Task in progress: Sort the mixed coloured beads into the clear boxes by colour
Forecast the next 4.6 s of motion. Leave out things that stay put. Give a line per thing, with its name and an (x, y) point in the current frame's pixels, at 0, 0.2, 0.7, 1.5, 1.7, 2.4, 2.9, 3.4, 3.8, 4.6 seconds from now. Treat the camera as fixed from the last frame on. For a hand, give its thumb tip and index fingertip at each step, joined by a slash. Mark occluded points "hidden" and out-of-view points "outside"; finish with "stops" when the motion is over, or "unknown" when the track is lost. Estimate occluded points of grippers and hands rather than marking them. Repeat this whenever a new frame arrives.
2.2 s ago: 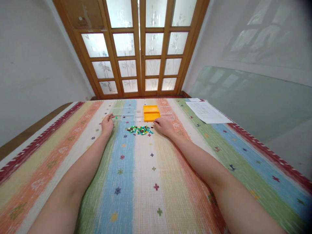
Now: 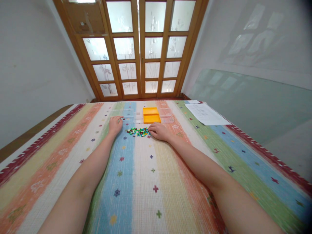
left hand: (122, 120)/(124, 118) (124, 121)/(126, 119) (133, 125)/(136, 124) (139, 129)/(142, 129) (139, 128)/(141, 128) (135, 125)/(137, 125) (135, 125)/(138, 125) (137, 128)/(140, 128) (140, 131)/(141, 130) (135, 123)/(136, 123)
right hand: (150, 132)/(148, 133) (150, 132)/(147, 133) (155, 124)/(153, 123) (156, 124)/(153, 121) (148, 129)/(145, 126) (143, 130)/(142, 131) (143, 131)/(141, 131) (153, 121)/(151, 118) (152, 122)/(150, 120) (151, 123)/(149, 121)

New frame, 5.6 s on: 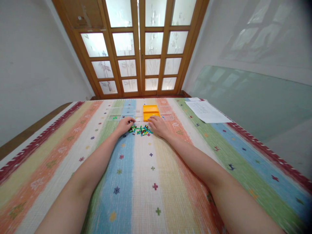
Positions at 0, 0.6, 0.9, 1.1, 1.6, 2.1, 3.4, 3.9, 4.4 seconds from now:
green bead: hidden hidden (131, 120) (120, 115) (114, 115) (115, 118) hidden hidden hidden
left hand: (133, 123)/(135, 122) (138, 128)/(138, 129) (134, 122)/(134, 122) (123, 115)/(122, 115) (114, 114)/(114, 113) (127, 131)/(129, 131) (122, 114)/(123, 115) (126, 118)/(127, 116) (126, 119)/(128, 117)
right hand: (149, 123)/(147, 121) (149, 123)/(147, 122) (149, 123)/(147, 122) (149, 123)/(147, 122) (149, 123)/(147, 122) (149, 123)/(147, 122) (145, 128)/(142, 126) (138, 140)/(133, 136) (139, 138)/(134, 134)

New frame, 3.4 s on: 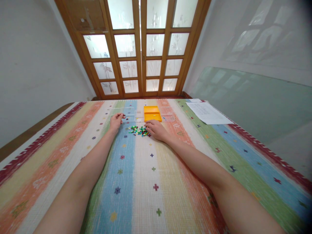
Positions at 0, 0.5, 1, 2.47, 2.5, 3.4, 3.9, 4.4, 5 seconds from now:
blue bead: hidden hidden hidden hidden hidden (147, 129) (152, 123) (167, 115) hidden
green bead: hidden hidden hidden hidden hidden hidden hidden (140, 127) (119, 117)
left hand: (124, 115)/(124, 115) (127, 118)/(128, 116) (128, 119)/(129, 118) (132, 122)/(134, 120) (132, 122)/(135, 121) (141, 128)/(144, 129) (141, 130)/(143, 130) (140, 128)/(142, 128) (119, 116)/(120, 115)
right hand: (146, 129)/(143, 127) (139, 140)/(134, 136) (140, 138)/(135, 135) (153, 122)/(150, 124) (152, 123)/(150, 125) (147, 130)/(146, 130) (153, 123)/(151, 123) (168, 114)/(166, 113) (159, 120)/(156, 119)

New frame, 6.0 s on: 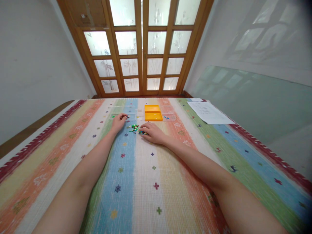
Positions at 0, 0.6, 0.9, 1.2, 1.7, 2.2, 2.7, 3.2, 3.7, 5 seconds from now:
left hand: (126, 118)/(128, 117) (131, 121)/(133, 119) (133, 122)/(135, 121) (134, 122)/(136, 121) (140, 123)/(141, 121) (137, 121)/(137, 121) (125, 117)/(125, 115) (129, 123)/(130, 122) (131, 127)/(131, 127) (142, 126)/(143, 126)
right hand: (142, 136)/(138, 132) (138, 139)/(133, 136) (146, 127)/(141, 122) (147, 125)/(143, 120) (146, 126)/(140, 123) (147, 126)/(141, 122) (146, 126)/(142, 123) (146, 127)/(142, 124) (146, 127)/(142, 125) (146, 126)/(142, 128)

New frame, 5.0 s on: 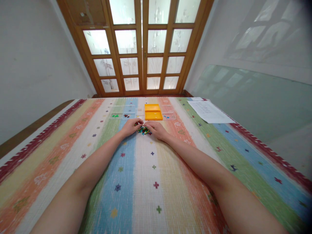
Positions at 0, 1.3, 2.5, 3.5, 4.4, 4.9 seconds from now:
yellow bead: hidden hidden hidden (147, 126) (136, 118) (135, 117)
left hand: (142, 125)/(143, 125) (150, 131)/(154, 131) (139, 119)/(142, 116) (146, 128)/(146, 127) (137, 119)/(137, 119) (136, 118)/(136, 118)
right hand: (147, 126)/(142, 127) (155, 117)/(152, 117) (154, 118)/(152, 118) (154, 118)/(151, 119) stops

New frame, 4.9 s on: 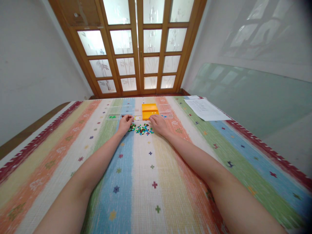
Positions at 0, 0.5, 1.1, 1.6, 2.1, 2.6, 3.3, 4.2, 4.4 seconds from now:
green bead: hidden hidden hidden hidden (132, 123) (129, 121) (110, 115) hidden hidden
left hand: (134, 118)/(133, 119) (132, 117)/(134, 113) (128, 125)/(130, 125) (129, 127)/(131, 126) (131, 126)/(133, 125) (130, 122)/(131, 122) (109, 115)/(109, 114) (127, 121)/(128, 120) (131, 125)/(132, 125)

